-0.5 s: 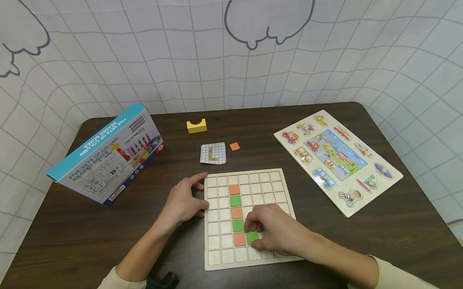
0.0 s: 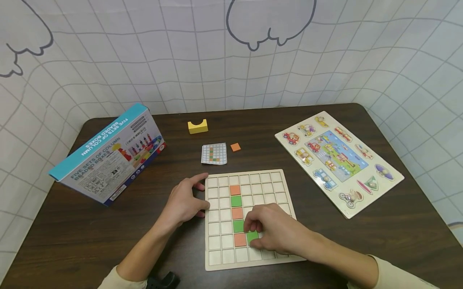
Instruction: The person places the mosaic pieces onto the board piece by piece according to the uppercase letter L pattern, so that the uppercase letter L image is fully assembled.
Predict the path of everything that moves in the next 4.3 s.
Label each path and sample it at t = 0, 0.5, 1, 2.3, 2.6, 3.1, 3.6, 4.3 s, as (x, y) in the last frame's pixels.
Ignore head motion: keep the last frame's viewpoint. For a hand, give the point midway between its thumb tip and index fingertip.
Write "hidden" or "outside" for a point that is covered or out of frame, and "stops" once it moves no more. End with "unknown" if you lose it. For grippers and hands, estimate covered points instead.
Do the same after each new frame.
right hand: (248, 235) (248, 226) (248, 200) (237, 150) stops

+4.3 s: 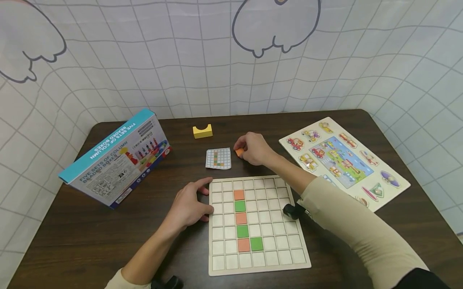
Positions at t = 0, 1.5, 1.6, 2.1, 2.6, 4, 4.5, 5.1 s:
orange square mosaic tile: (239, 153) (247, 161) (248, 162) (253, 171) (255, 181) (266, 219) (269, 231) hidden
right hand: (238, 153) (244, 161) (245, 163) (249, 172) (252, 182) (264, 218) (265, 231) unknown

